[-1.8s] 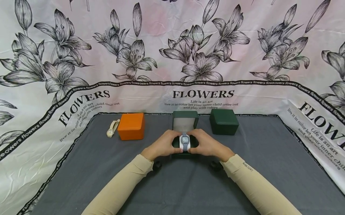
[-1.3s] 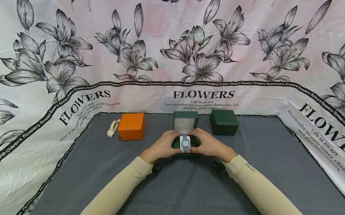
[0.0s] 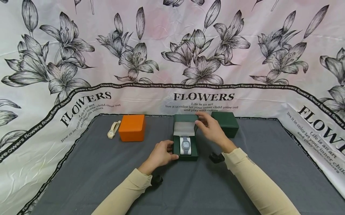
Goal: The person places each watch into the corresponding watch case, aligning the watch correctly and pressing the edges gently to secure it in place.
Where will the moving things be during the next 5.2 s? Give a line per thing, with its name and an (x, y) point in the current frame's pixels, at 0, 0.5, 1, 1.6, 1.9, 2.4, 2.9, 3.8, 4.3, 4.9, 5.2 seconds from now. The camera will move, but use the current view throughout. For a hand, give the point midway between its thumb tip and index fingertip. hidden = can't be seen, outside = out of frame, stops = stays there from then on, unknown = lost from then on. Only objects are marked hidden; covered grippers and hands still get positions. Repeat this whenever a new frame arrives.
dark green watch box: (185, 143) (186, 143) (186, 144) (185, 143) (186, 143) (186, 143) (184, 133) (183, 124) stops
left hand: (179, 149) (179, 149) (179, 149) (179, 149) (180, 148) (180, 147) (178, 135) (176, 129) (161, 134) (133, 133) (127, 134)
right hand: (198, 117) (199, 126) (200, 135) (199, 145) (200, 147) (199, 145) (196, 134) (196, 126) (178, 132) (152, 133) (146, 134)

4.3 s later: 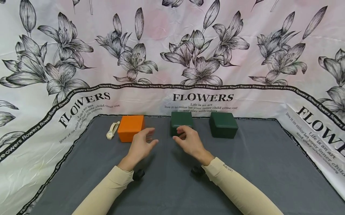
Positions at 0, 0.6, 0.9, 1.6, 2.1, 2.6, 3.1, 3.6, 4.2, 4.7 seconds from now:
orange watch box: (131, 128) (131, 128) (131, 128) (131, 129) (131, 129) (134, 134) (147, 142) (164, 147) (180, 151) (181, 150)
left hand: (160, 135) (132, 134) (126, 135) (125, 133) (125, 132) (129, 139) (141, 148) (158, 153) (173, 156) (173, 160)
right hand: (178, 133) (151, 134) (145, 134) (142, 133) (142, 131) (147, 138) (160, 147) (177, 152) (193, 157) (194, 157)

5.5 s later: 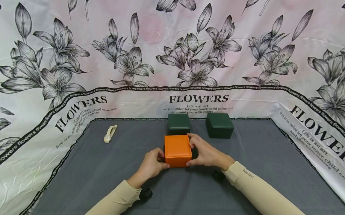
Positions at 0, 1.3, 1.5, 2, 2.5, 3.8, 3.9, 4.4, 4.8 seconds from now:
left hand: (170, 161) (169, 159) (169, 160) (169, 159) (170, 159) (171, 161) (171, 160) (169, 160) (159, 154)
right hand: (192, 155) (183, 153) (183, 153) (183, 143) (184, 143) (185, 124) (185, 124) (192, 124) (194, 140)

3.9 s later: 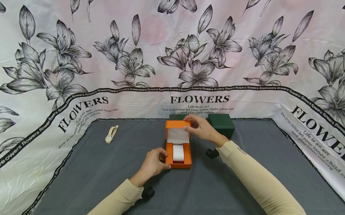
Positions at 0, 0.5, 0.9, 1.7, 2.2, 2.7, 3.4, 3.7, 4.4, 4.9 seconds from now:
cream wristwatch: (111, 136) (111, 136) (111, 136) (111, 136) (110, 135) (110, 135) (111, 133) (117, 133) (147, 138) (163, 144)
left hand: (173, 160) (170, 160) (160, 154) (125, 139) (112, 136) (112, 137) (115, 134) (119, 131) (150, 137) (167, 144)
right hand: (186, 124) (193, 125) (195, 140) (180, 154) (180, 154) (180, 154) (179, 153) (179, 152) (179, 151) (177, 155)

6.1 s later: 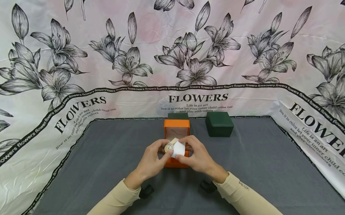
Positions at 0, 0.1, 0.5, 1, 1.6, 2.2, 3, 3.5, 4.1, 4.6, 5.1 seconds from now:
cream wristwatch: (170, 147) (170, 148) (174, 149) (177, 150) (177, 154) (177, 150) (176, 153) (176, 154) (176, 149) (177, 150) (177, 153)
left hand: (175, 147) (175, 148) (178, 150) (179, 151) (179, 150) (179, 149) (178, 151) (180, 153) (178, 150) (178, 150) (180, 154)

